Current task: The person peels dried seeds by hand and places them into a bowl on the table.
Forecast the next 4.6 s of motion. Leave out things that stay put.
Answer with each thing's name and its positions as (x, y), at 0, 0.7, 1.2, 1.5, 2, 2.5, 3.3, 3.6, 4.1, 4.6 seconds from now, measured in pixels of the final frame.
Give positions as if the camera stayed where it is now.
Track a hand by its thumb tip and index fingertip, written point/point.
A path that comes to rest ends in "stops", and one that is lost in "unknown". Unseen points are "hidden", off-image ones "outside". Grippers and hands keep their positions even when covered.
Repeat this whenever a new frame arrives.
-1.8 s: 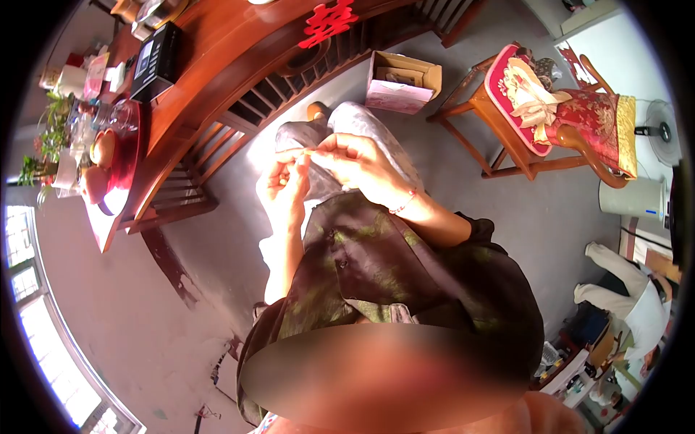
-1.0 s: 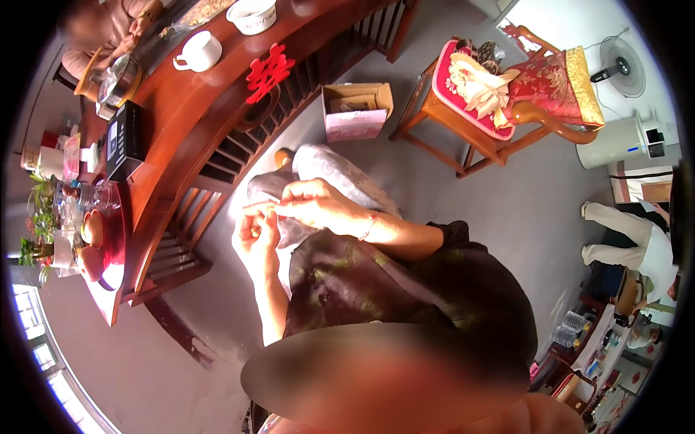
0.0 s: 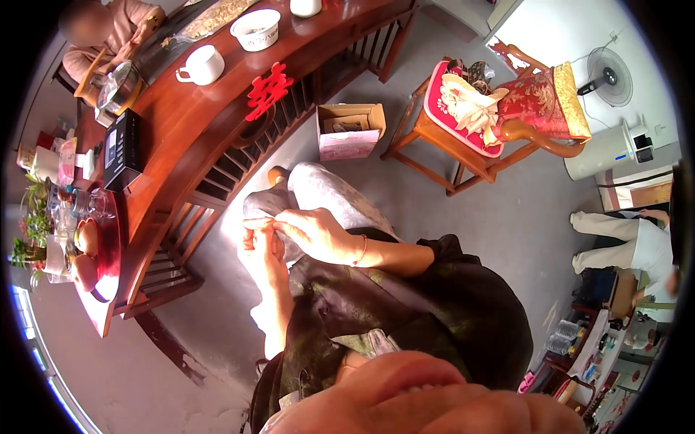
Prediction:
handful of dried seeds: (270, 222) (271, 226) (270, 228) (268, 234) (265, 236) (268, 237) (269, 233) (270, 233) (257, 237) (260, 236)
left hand: (266, 221)/(267, 225) (267, 231)/(266, 230) (265, 229)/(261, 235) (262, 233)/(260, 240) (265, 237)/(262, 241) (264, 238)/(262, 242) (271, 240)/(267, 238) (269, 241)/(267, 241) (247, 244)/(251, 241) (250, 242)/(253, 240)
right hand: (283, 228)/(278, 222) (285, 231)/(278, 224) (283, 232)/(281, 230) (282, 237)/(279, 235) (282, 240)/(278, 235) (281, 239)/(279, 238) (279, 234)/(282, 237) (280, 237)/(281, 237) (279, 228)/(274, 240) (289, 218)/(285, 229)

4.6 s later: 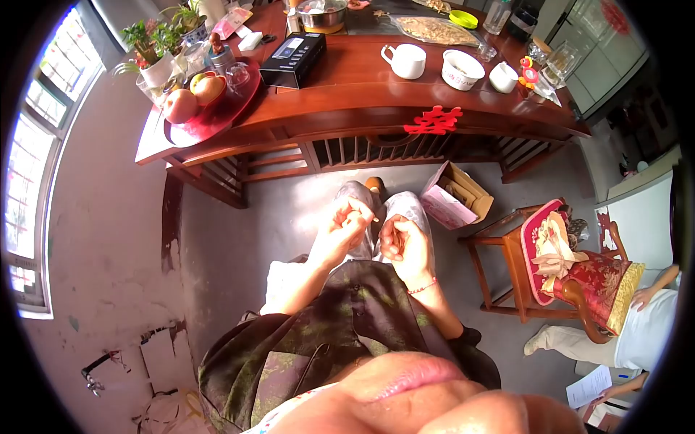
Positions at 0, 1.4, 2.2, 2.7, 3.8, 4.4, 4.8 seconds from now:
handful of dried seeds: (374, 218) (377, 224) (355, 206) (359, 228) (360, 221) (357, 224) (367, 211)
left hand: (364, 216)/(365, 216) (371, 222)/(369, 222) (347, 199)/(354, 208) (351, 204)/(357, 212) (358, 207)/(361, 215) (356, 213)/(361, 218) (363, 200)/(365, 205)
right hand: (398, 224)/(389, 230) (383, 228)/(381, 227) (390, 221)/(376, 225) (367, 236)/(363, 230) (364, 232)/(366, 220) (356, 236)/(358, 227) (369, 218)/(371, 215)

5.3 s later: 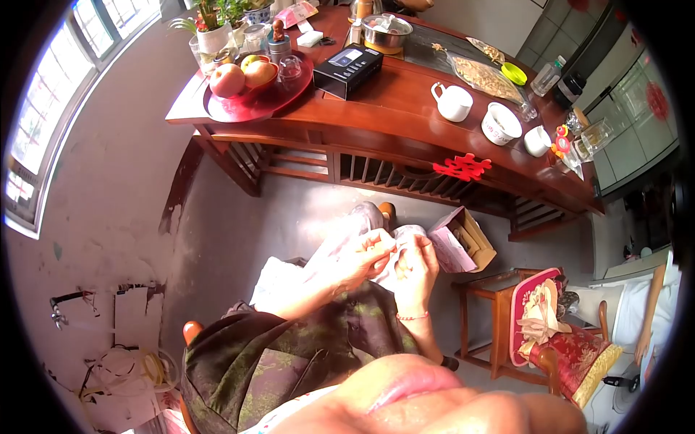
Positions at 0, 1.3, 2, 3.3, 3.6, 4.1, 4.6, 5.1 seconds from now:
handful of dried seeds: (395, 246) (388, 238) (387, 240) (358, 228) (364, 229) (364, 220) (390, 232) (395, 243)
left hand: (390, 242)/(389, 251) (383, 237)/(382, 242) (382, 236)/(381, 242) (374, 225)/(379, 227) (374, 228)/(378, 230) (376, 219)/(383, 224) (386, 238)/(385, 233) (387, 243)/(388, 242)
right hand: (413, 242)/(411, 240) (407, 252)/(401, 248) (395, 251)/(390, 248) (524, 133)/(522, 139) (521, 124)/(520, 126) (489, 143)/(481, 143) (397, 230)/(395, 226) (400, 248)/(400, 253)

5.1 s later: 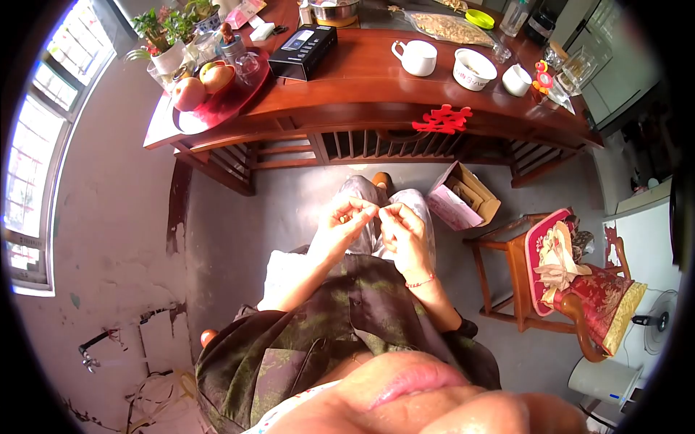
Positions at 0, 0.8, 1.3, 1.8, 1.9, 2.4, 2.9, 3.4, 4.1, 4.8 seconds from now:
right hand: (384, 214)/(386, 218) (388, 220)/(387, 224) (383, 227)/(384, 233) (381, 228)/(380, 221) (379, 230)/(381, 220) (387, 225)/(387, 217) (386, 230)/(386, 219) (382, 229)/(382, 218) (383, 226)/(381, 223) (381, 227)/(377, 225)

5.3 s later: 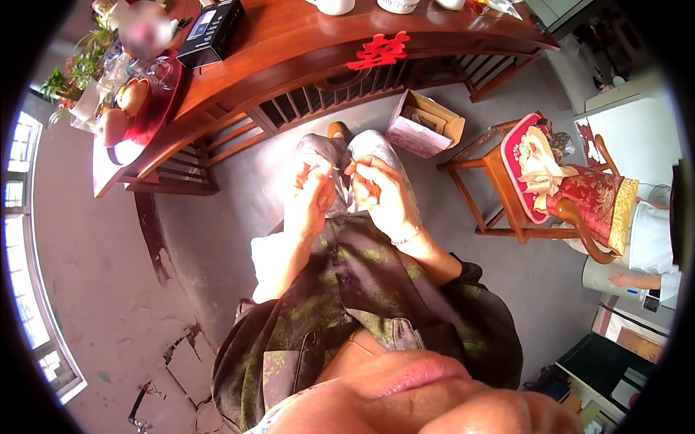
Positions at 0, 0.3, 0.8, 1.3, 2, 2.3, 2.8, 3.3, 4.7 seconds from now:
handful of dried seeds: (332, 169) (335, 166) (334, 165) (333, 164) (311, 170) (306, 163) (303, 166) (314, 167) (333, 165)
left hand: (323, 169)/(323, 172) (324, 169)/(327, 169) (326, 167)/(329, 167) (325, 167)/(325, 164) (299, 152)/(317, 161) (294, 148)/(305, 151) (286, 144)/(302, 132) (298, 147)/(321, 136) (322, 166)/(325, 162)
right hand: (366, 166)/(353, 174) (370, 163)/(362, 171) (371, 155)/(363, 170) (343, 170)/(340, 169) outside (419, 4)/(410, 4) (331, 164)/(329, 154) (321, 177)/(319, 169) (342, 166)/(343, 161)

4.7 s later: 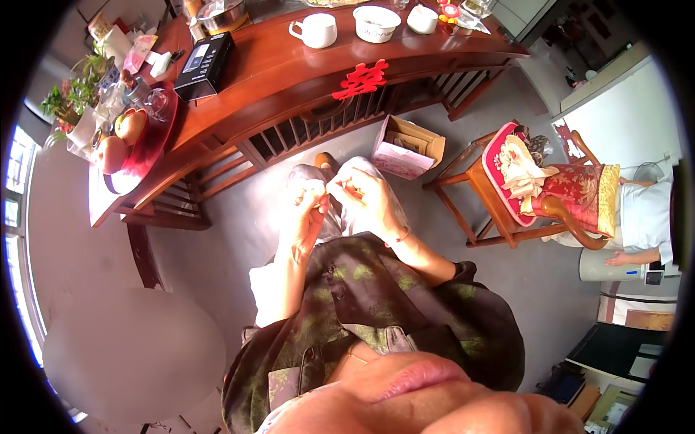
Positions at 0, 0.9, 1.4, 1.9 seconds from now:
right hand: (336, 187)/(336, 183) (337, 191)/(331, 198) (339, 197)/(334, 204) (339, 197)/(333, 204)

